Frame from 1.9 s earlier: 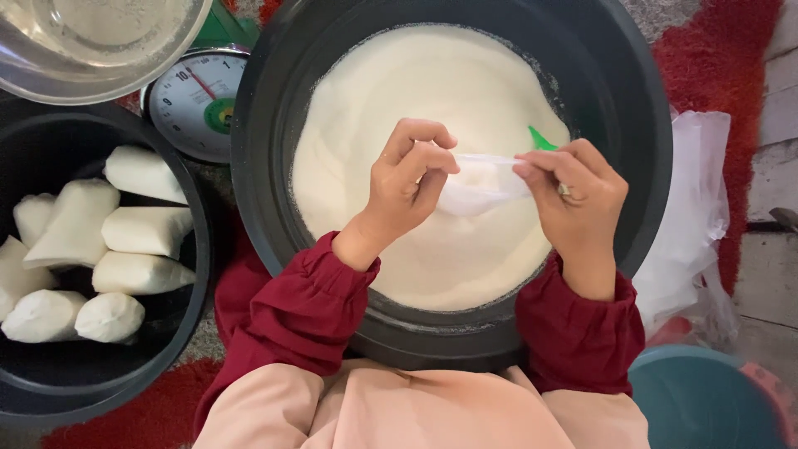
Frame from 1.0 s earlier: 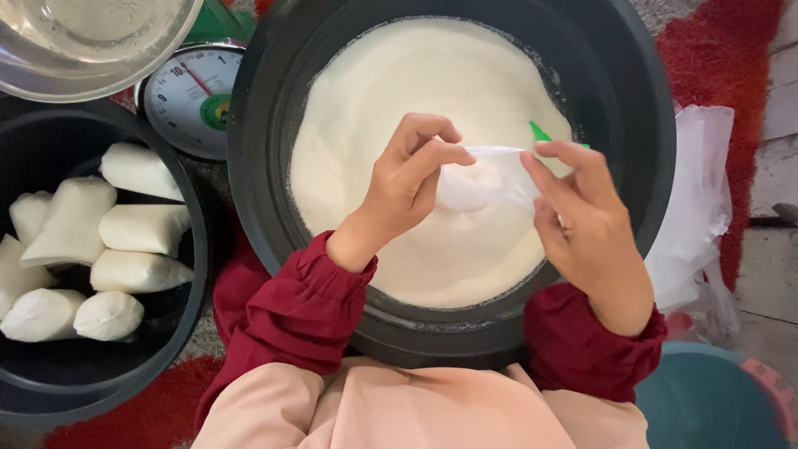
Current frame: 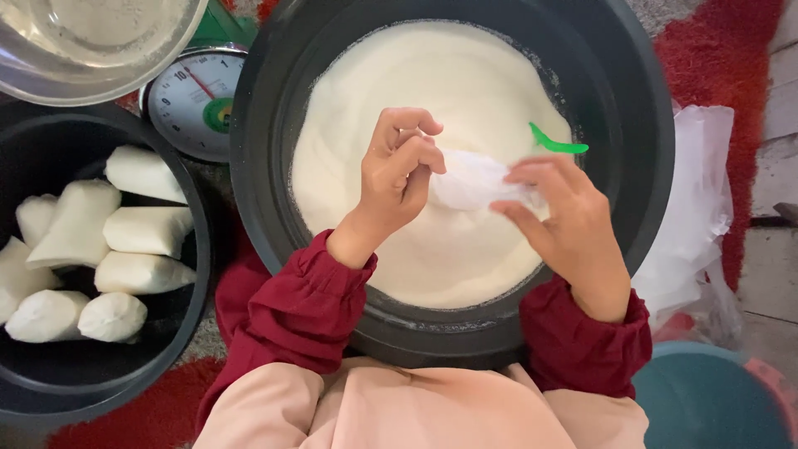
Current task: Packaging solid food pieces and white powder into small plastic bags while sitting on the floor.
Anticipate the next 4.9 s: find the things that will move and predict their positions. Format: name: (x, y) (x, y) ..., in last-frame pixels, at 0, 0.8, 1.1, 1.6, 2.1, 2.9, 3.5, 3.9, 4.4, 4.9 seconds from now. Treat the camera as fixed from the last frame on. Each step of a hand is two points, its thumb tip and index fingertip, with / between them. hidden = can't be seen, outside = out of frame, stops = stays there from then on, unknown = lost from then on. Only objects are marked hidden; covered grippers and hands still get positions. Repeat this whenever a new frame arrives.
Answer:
clear plastic bag for white powder: (474, 181) (476, 172) (456, 161) (461, 149) (445, 137) (494, 148) (526, 149) (545, 133) (558, 131) (570, 126)
left hand: (425, 155)/(439, 171) (477, 163)/(486, 159) (436, 127)/(454, 134) (380, 108)/(414, 115) (366, 108)/(386, 103) (402, 119)/(417, 124) (427, 133)/(444, 131) (452, 137)/(469, 132) (490, 161)/(499, 116) (488, 144)/(490, 139)
right hand: (495, 205)/(510, 185) (528, 179)/(543, 145) (524, 151)/(521, 127) (506, 202)/(518, 121) (527, 147)/(461, 141) (590, 136)/(524, 129) (623, 156)/(550, 128) (619, 132)/(564, 110) (633, 129)/(583, 108) (634, 129)/(594, 105)

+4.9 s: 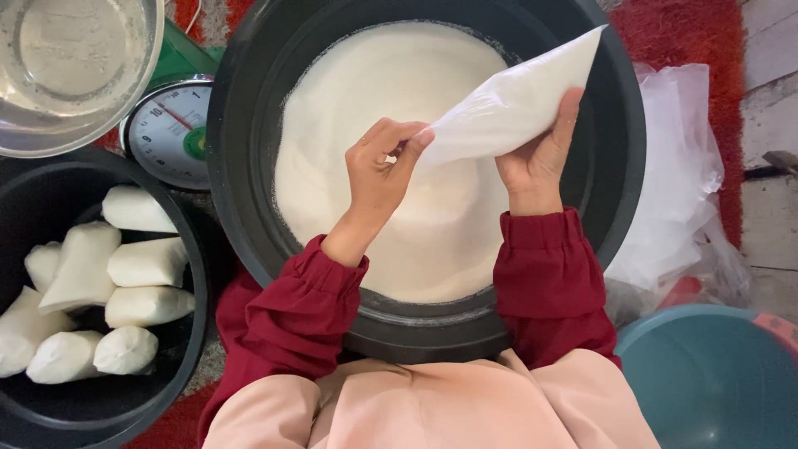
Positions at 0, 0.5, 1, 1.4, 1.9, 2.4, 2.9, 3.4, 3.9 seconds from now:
clear plastic bag for white powder: (514, 106) (519, 105) (521, 108) (531, 103) (534, 103) (537, 104) (541, 100) (545, 100) (549, 102)
right hand: (577, 100)/(545, 81) (584, 103)/(555, 79) (593, 104)/(560, 77) (596, 105)/(565, 76) (601, 106)/(569, 78) (604, 109)/(572, 79) (609, 109)/(579, 78) (614, 109)/(584, 79) (623, 105)/(587, 86)

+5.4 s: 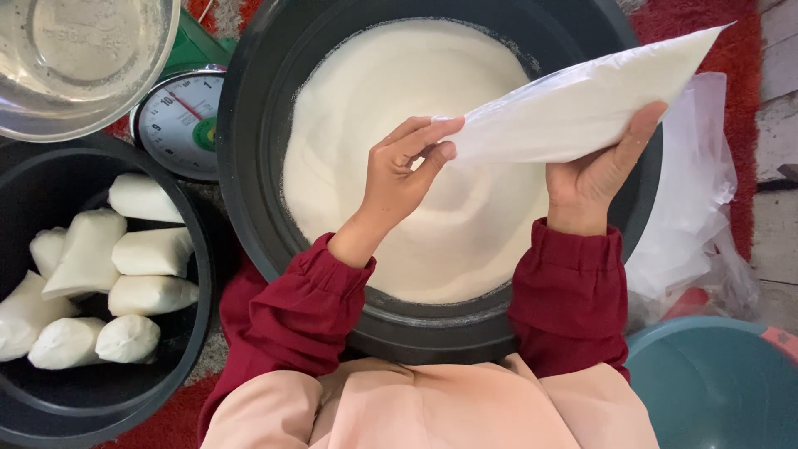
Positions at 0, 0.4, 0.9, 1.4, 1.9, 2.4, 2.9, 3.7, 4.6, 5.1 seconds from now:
clear plastic bag for white powder: (586, 106) (591, 106) (587, 108) (590, 110) (594, 111) (596, 110) (599, 111) (603, 115) stops
right hand: (654, 126)/(631, 88) (657, 128)/(638, 91) (654, 125)/(633, 89) (654, 128)/(637, 90) (659, 127)/(641, 90) (662, 133)/(646, 91) (667, 133)/(651, 90) (672, 138)/(661, 90) stops

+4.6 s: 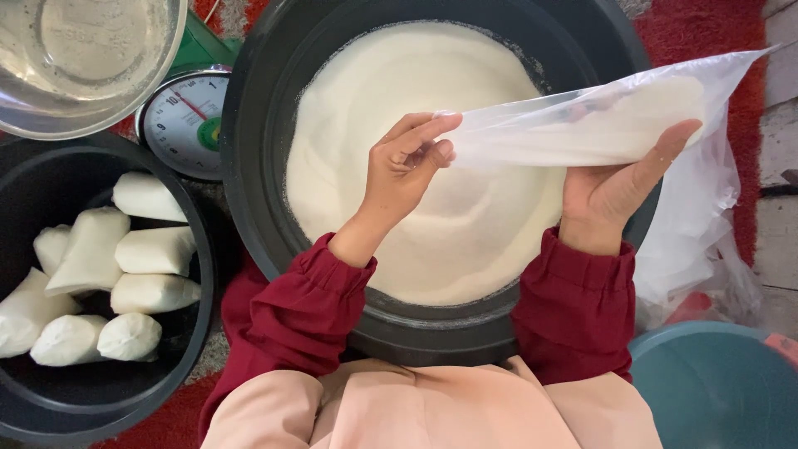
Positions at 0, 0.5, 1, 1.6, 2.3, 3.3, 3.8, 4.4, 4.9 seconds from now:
clear plastic bag for white powder: (611, 118) (611, 119) (610, 120) (610, 122) (611, 122) (604, 120) (598, 120) (560, 122) (549, 133)
left hand: (452, 151)/(457, 123) (451, 151)/(457, 123) (450, 151)/(456, 123) (450, 150)/(456, 123) (449, 151)/(455, 123) (442, 143)/(448, 116) (436, 137)/(441, 111) (417, 125)/(424, 101) (417, 126)/(423, 107)
right hand: (681, 145)/(670, 96) (682, 145)/(667, 98) (685, 147)/(672, 98) (685, 155)/(676, 102) (688, 153)/(674, 100) (695, 167)/(686, 98) (693, 162)/(668, 103) (654, 165)/(650, 129) (626, 173)/(625, 181)

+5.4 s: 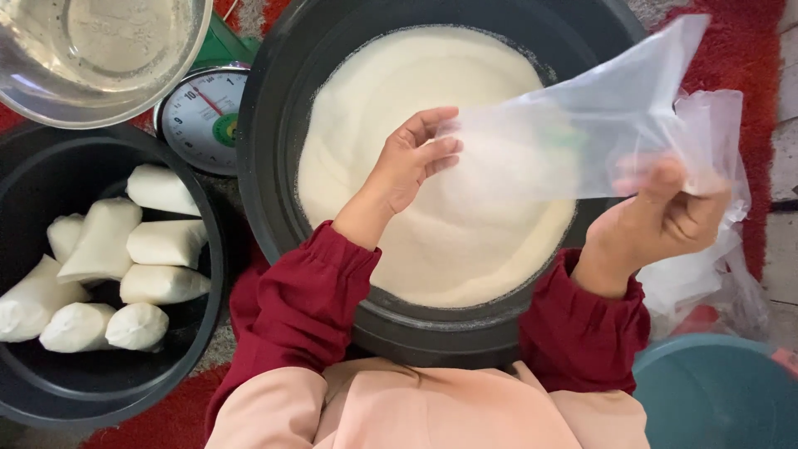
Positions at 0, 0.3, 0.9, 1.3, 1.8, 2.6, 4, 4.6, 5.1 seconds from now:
clear plastic bag for white powder: (586, 135) (559, 113) (529, 129) (571, 119) (550, 138) (602, 139) (564, 130) (590, 96) (589, 106)
left hand: (450, 140)/(451, 110) (422, 115)/(425, 100) (411, 111)/(420, 98) (440, 130)/(436, 101) (446, 140)/(453, 120) (451, 133)/(450, 111) (448, 129)/(458, 116) (467, 156)/(468, 101) (439, 154)/(457, 101)
right hand: (662, 163)/(657, 174) (638, 142)/(647, 140) (629, 137)/(618, 133) (654, 155)/(656, 163) (618, 155)/(679, 97) (655, 151)/(663, 156) (631, 146)/(616, 156) (641, 133)/(643, 127) (656, 136)/(666, 148)

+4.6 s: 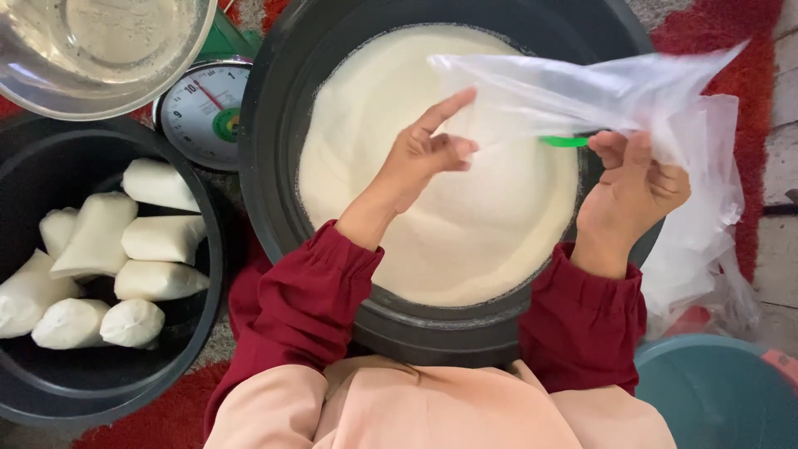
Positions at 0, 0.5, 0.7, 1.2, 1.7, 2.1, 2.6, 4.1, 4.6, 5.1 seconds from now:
clear plastic bag for white powder: (592, 97) (591, 108) (575, 110) (563, 119) (552, 108) (556, 119) (620, 134) (694, 173) hidden hidden
left hand: (470, 156)/(471, 101) (441, 154)/(460, 101) (454, 143)/(453, 92) (454, 147)/(449, 82) (434, 142)/(435, 75) (436, 136)/(430, 74) (429, 118)/(436, 114) (447, 145)/(449, 146) (419, 132)/(388, 83) (126, 249)/(60, 232)
right hand: (642, 135)/(644, 129) (657, 139)/(667, 150) (637, 143)/(648, 158) (640, 142)/(649, 137) (641, 135)/(640, 137) (659, 151)/(709, 124) (654, 171)/(627, 153) (651, 116)/(658, 118) (492, 149)/(500, 104) (497, 149)/(501, 115)

